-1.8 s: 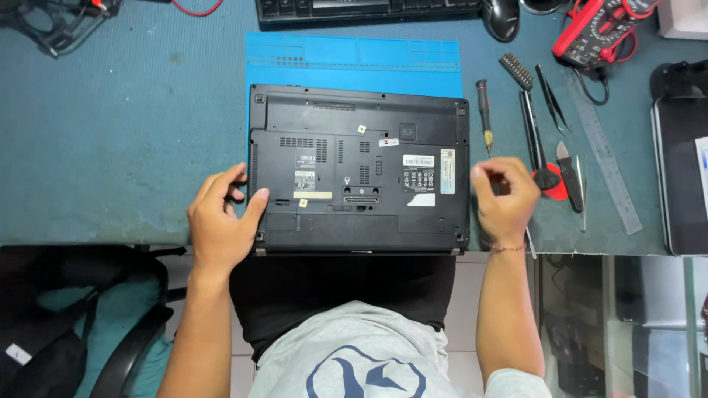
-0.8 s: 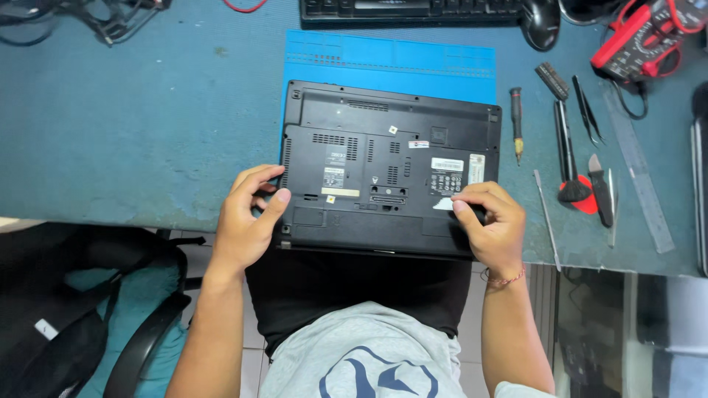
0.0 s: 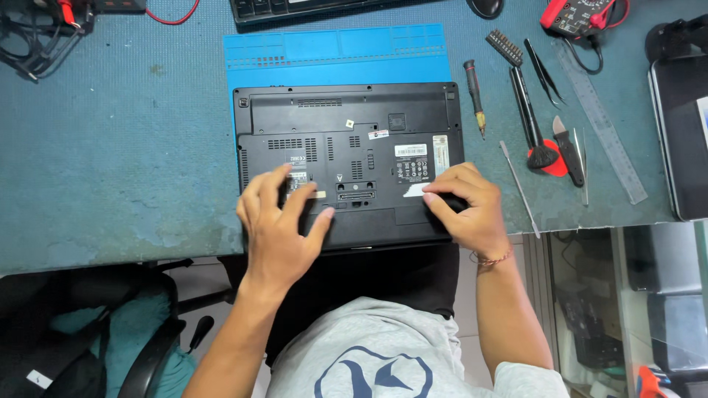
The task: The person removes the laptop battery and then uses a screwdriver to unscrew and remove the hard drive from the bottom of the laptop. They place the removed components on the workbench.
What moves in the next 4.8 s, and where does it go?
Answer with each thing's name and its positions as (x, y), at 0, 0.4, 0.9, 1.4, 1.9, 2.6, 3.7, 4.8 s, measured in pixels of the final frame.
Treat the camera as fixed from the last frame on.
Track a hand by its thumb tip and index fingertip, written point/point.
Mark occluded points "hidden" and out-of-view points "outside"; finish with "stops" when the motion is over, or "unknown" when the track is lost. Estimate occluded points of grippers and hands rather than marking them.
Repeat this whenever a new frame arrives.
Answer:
black laptop battery with blue label: (363, 226) (363, 226) (363, 226) (363, 226) (363, 226) (363, 226) (361, 231) (348, 240)
left hand: (330, 208)/(312, 190) (442, 235)/(445, 223) (439, 236)/(434, 224) (354, 208)/(342, 199) (327, 203)/(324, 186) (335, 211)/(331, 182) (334, 212)/(327, 200) (317, 272)/(307, 234)
right hand: (425, 193)/(425, 191) (446, 212)/(447, 211) (443, 208)/(447, 212) (434, 194)/(434, 194) (402, 246)/(408, 224) (388, 242)/(393, 215) (389, 245)/(389, 211) (387, 247)/(400, 240)

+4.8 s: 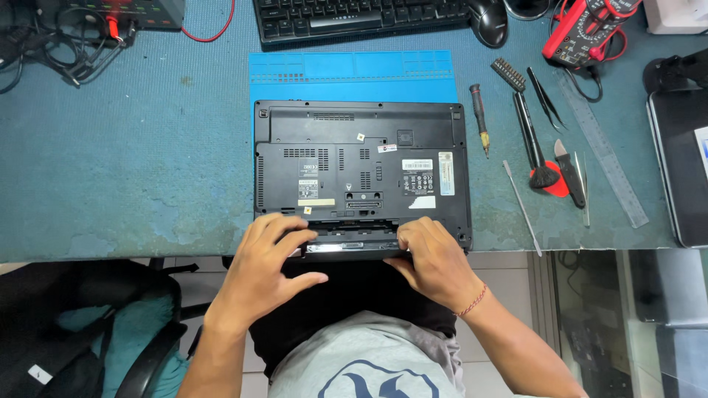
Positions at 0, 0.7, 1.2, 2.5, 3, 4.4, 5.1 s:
black laptop battery with blue label: (354, 245) (364, 221) (357, 206) (189, 161) (195, 147) (195, 135) (195, 135)
left hand: (322, 276)/(315, 238) (301, 222)/(312, 220) (302, 202)/(293, 182) (180, 209)/(155, 191) (188, 196)/(164, 180) (266, 256)/(254, 245) (261, 252)/(242, 235)
right hand: (390, 256)/(404, 249) (451, 207)/(429, 182) (422, 193)/(419, 176) (220, 113)/(194, 104) (221, 93)/(193, 88) (462, 202)/(465, 195) (459, 201)/(466, 194)

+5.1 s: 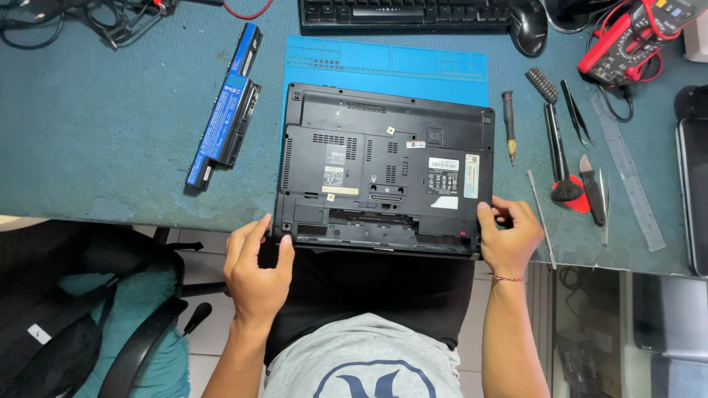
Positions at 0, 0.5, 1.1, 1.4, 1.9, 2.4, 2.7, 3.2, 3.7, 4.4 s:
black precision screwdriver with yellow collar: (510, 126) (511, 121) (521, 100) (379, 145) (330, 179) (330, 183) (330, 188) (313, 198) (302, 214) (306, 200)
left hand: (284, 235)/(268, 215) (274, 182)/(279, 169) (318, 228)/(314, 201) (316, 228)/(311, 206) stops
right hand: (482, 206)/(490, 200) (503, 129)/(517, 117) (522, 102)/(523, 97) (377, 146)/(378, 129) (329, 190)/(324, 165) (325, 193)/(318, 172) (323, 200)/(318, 179) (309, 202)/(295, 184) (304, 209)/(276, 207) (308, 201)/(290, 186)

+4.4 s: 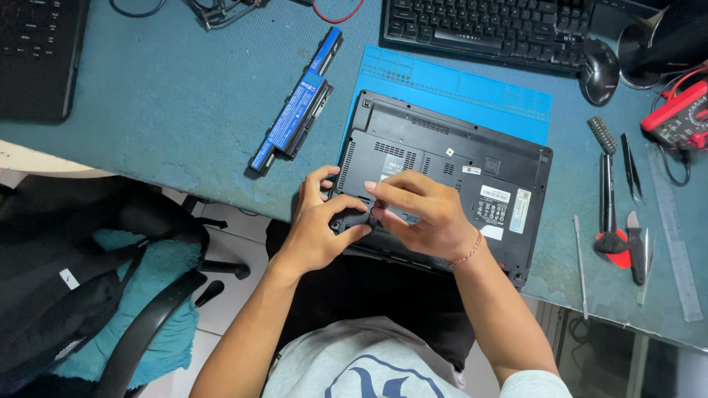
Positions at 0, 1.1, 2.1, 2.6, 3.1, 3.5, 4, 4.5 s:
right hand: (376, 208)/(368, 191) (375, 204)/(358, 180) (372, 209)/(364, 211) (373, 214)/(366, 223) (374, 218)/(368, 219) (374, 209)/(366, 217) (371, 211)/(369, 212) (378, 213)/(363, 217)

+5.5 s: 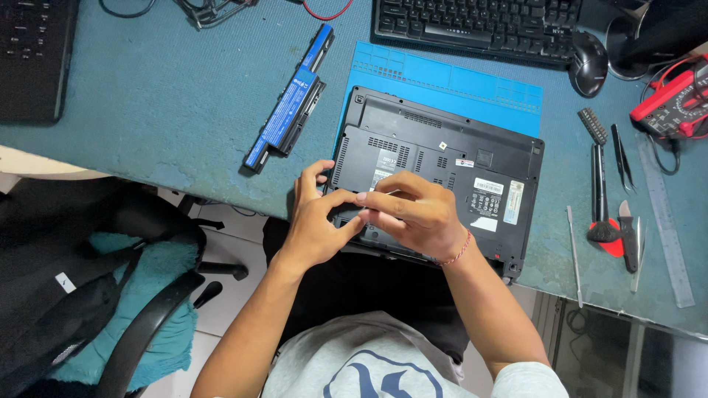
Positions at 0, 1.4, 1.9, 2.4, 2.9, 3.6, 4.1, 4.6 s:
black precision screwdriver with yellow collar: hidden (420, 182) (419, 179) (436, 175) (431, 170) (418, 179) (410, 188) (395, 196)
small black plastic compartment cover: (345, 214) (345, 214) (357, 211) (356, 209) (354, 180) stops
left hand: (365, 219)/(358, 205) (383, 210)/(378, 198) (374, 199)/(375, 199) (364, 221)/(363, 207) (347, 181)/(349, 175) (359, 186)/(357, 179) (361, 194)/(360, 174) (364, 195)/(364, 178)
right hand: (368, 203)/(360, 202) (437, 168)/(449, 150) (432, 168)/(446, 148) (451, 163)/(465, 148) (450, 151)/(452, 143) (432, 169)/(451, 151) (422, 184)/(444, 169) (397, 200)/(411, 189)

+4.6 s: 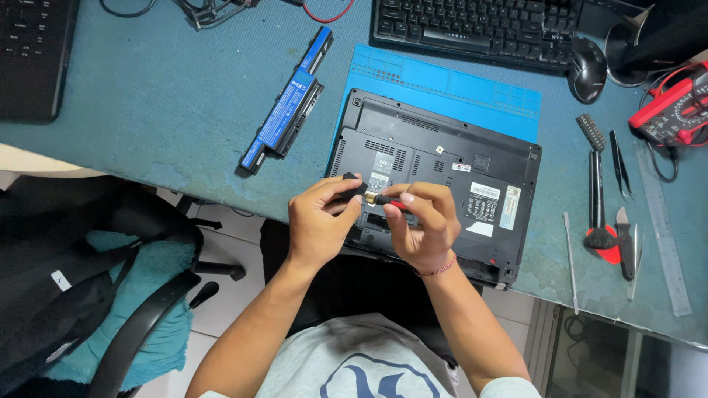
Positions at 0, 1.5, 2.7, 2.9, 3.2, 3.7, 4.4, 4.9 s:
black precision screwdriver with yellow collar: (389, 201) hidden (322, 66) (330, 72) (337, 72) (347, 75) (363, 80) (554, 205)
small black plastic compartment cover: (353, 187) (318, 164) (288, 41) (287, 43) stops
left hand: (359, 199)/(360, 182) (329, 173)/(327, 146) (298, 45)/(281, 43) (272, 54)/(275, 68) (265, 50)/(264, 78) (279, 62)/(280, 54) (273, 75)/(272, 68) (302, 175)/(329, 171)
right hand: (391, 205)/(405, 194) (333, 169)/(336, 177) (286, 13)/(291, 37) (287, 50)/(281, 54) (283, 61)/(283, 61) (319, 37)/(305, 46) (341, 29)/(331, 33) (584, 187)/(567, 199)

